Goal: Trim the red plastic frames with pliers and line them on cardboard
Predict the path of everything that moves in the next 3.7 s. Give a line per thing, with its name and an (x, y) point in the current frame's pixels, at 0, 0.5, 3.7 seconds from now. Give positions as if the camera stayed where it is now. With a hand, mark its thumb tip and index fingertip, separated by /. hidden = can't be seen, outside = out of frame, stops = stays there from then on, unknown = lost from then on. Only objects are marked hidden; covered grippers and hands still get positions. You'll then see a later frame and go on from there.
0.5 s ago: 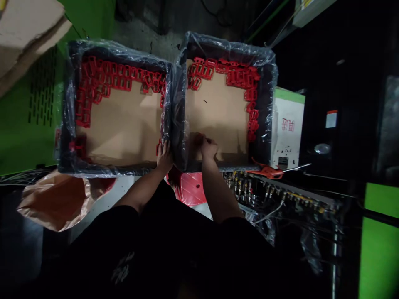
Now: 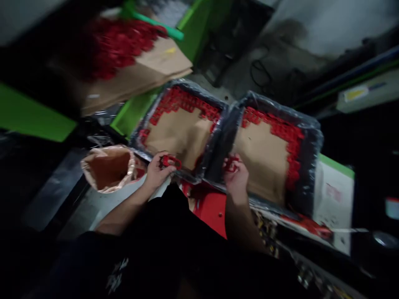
red plastic frame: (170, 162) outside hidden
red plastic frame: (231, 164) outside hidden
left hand: (176, 166)/(169, 153) outside unknown
right hand: (233, 156)/(229, 154) outside unknown

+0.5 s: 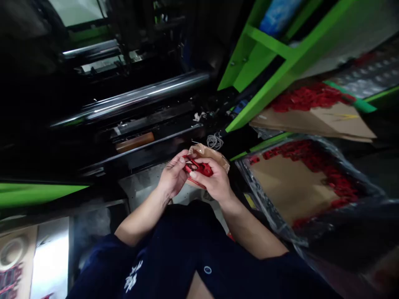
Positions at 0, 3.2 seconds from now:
red plastic frame: (203, 169) (169, 57)
left hand: (186, 158)/(188, 153) (164, 67)/(156, 47)
right hand: (190, 174)/(194, 164) (174, 63)/(173, 12)

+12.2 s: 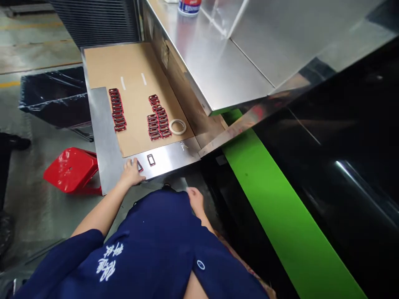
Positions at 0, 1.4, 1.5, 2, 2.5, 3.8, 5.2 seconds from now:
metal pliers with yellow grips: (184, 147) (147, 149) (148, 145) (147, 156) (141, 157) (139, 159) (157, 158)
red and black plastic frame: (139, 167) (129, 143) (129, 143) (121, 145) (121, 144) (116, 141) (120, 130)
left hand: (145, 178)/(137, 160) (141, 164)/(143, 151) (145, 170)/(141, 144) (140, 175)/(134, 146) (142, 174)/(138, 147) (143, 175)/(136, 148) (142, 145)/(131, 138)

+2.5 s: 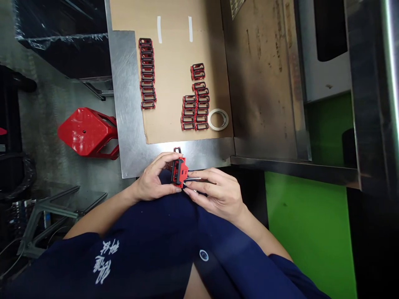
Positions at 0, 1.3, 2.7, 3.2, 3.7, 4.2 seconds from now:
metal pliers with yellow grips: (192, 181) (190, 183) (201, 172) (207, 168) (202, 185) (200, 184)
red and black plastic frame: (179, 172) (178, 174) (151, 111) stops
red and black plastic frame: (178, 150) (178, 150) (178, 150) (174, 154) (188, 178) (187, 175)
left hand: (180, 189)/(182, 156) (181, 191)/(181, 158) (170, 131)/(158, 120) (179, 166)/(179, 143) (192, 202)/(198, 158) (191, 200)/(194, 158)
right hand: (188, 188)/(187, 187) (187, 190)/(182, 187) (200, 175)/(201, 173) (202, 174)/(204, 174) (196, 191)/(197, 192) (194, 191)/(196, 190)

